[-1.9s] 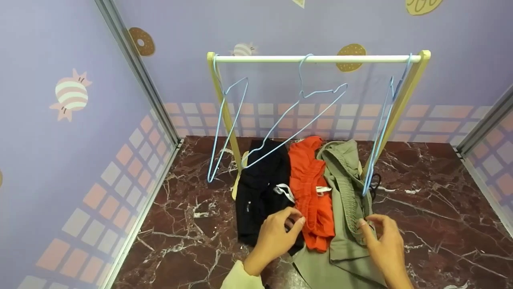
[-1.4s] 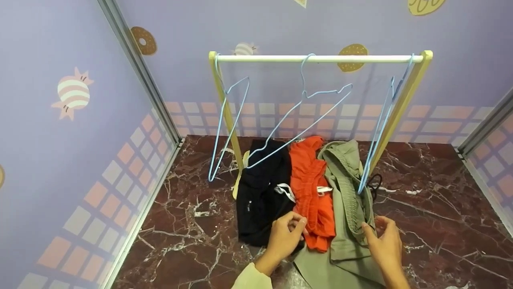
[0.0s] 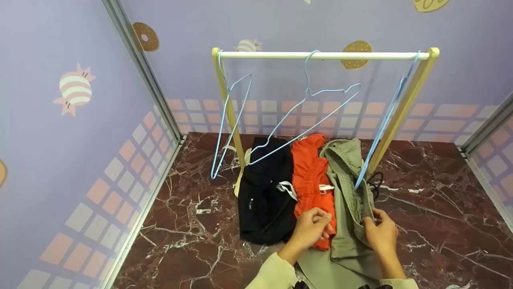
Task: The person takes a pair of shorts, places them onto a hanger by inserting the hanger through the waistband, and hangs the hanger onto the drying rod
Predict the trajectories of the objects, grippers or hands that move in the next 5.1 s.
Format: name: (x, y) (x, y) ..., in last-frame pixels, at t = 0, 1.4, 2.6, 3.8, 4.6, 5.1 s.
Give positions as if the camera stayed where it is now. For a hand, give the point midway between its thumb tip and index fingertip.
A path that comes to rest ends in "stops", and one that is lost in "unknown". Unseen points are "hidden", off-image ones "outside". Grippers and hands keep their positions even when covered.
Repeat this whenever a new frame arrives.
olive green shorts: (350, 207) (356, 209) (362, 215) (364, 221) (371, 228) (373, 230)
left hand: (328, 214) (350, 198) (341, 191) (329, 183) (330, 187) (335, 190)
right hand: (366, 210) (372, 212) (385, 225) (417, 242) (440, 252) (448, 253)

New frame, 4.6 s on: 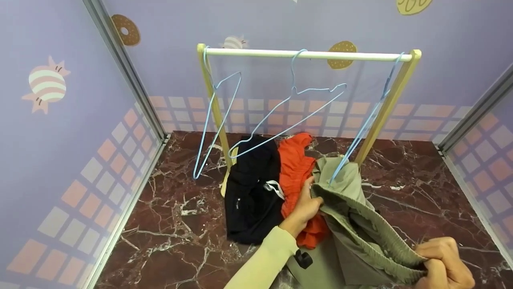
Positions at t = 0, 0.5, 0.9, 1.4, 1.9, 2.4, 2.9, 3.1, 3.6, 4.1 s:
olive green shorts: (357, 226) (359, 228) (358, 227) (351, 225) (344, 223) (334, 220) (327, 220) (325, 221) (318, 222) (318, 224)
left hand: (317, 185) (321, 189) (313, 185) (300, 187) (291, 190) (275, 189) (267, 191) (267, 192) (262, 199) (266, 202)
right hand: (422, 248) (429, 249) (430, 245) (429, 231) (423, 223) (410, 215) (389, 210) (380, 213) (362, 219) (356, 207)

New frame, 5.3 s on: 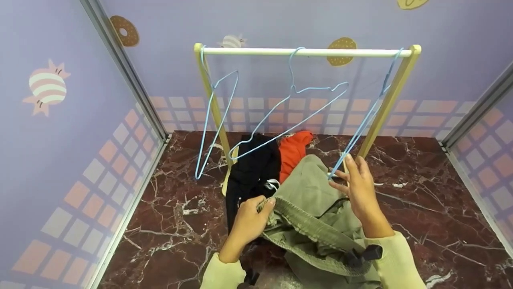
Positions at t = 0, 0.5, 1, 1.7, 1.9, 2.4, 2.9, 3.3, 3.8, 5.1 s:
light blue wire hanger: (371, 116) (370, 115) (370, 115) (374, 114) (374, 114) (366, 110) (364, 112) (360, 115) (359, 116) (359, 127)
right hand: (350, 152) (346, 145) (338, 142) (344, 143) (348, 143) (347, 142) (344, 148) (345, 153) (345, 157) (347, 167)

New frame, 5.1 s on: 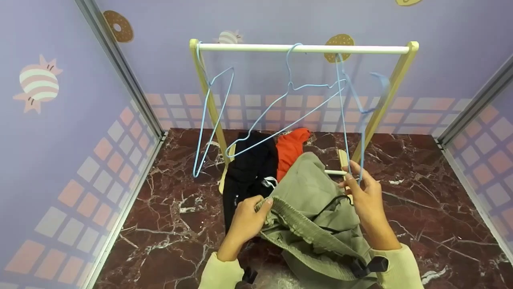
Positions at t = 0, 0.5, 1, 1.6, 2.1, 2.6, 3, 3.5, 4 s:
light blue wire hanger: (356, 124) (363, 136) (360, 145) (355, 155) (351, 163) (343, 170) (340, 175) (333, 182) (332, 187)
left hand: (263, 202) (262, 203) (262, 203) (261, 200) (261, 196) (261, 192) (258, 188) (255, 186) (252, 184)
right hand: (345, 164) (348, 172) (354, 183) (355, 195) (354, 204) (351, 212) (351, 218) (349, 226) (348, 232)

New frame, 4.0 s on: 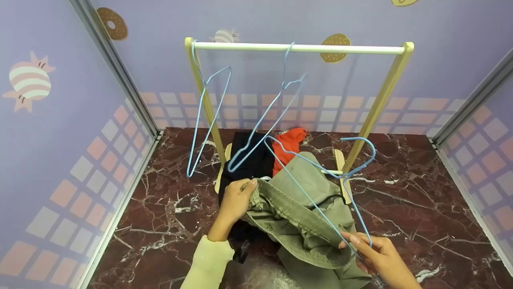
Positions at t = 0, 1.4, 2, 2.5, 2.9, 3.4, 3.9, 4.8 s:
light blue wire hanger: (328, 187) (323, 206) (322, 216) (317, 218) (313, 217) (308, 216) (303, 215) (296, 211)
left hand: (248, 183) (244, 177) (241, 173) (246, 175) (254, 176) (259, 176) (264, 180) (274, 185)
right hand: (344, 231) (360, 249) (362, 258) (360, 260) (351, 255) (346, 255) (343, 251) (334, 246)

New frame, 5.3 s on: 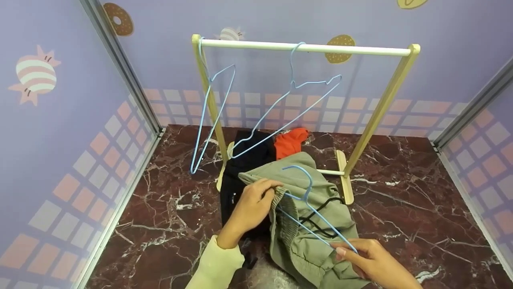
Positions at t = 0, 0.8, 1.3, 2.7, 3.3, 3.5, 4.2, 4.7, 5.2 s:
light blue wire hanger: (297, 208) (295, 205) (295, 205) (295, 208) (299, 206) (297, 205) (295, 202) (291, 199) (287, 197)
left hand: (276, 183) (283, 191) (281, 188) (287, 198) (286, 199) (282, 193) (281, 187) (272, 185) (264, 182)
right hand: (331, 245) (324, 240) (324, 240) (337, 234) (363, 218) (360, 219) (311, 234) (310, 237) (321, 235)

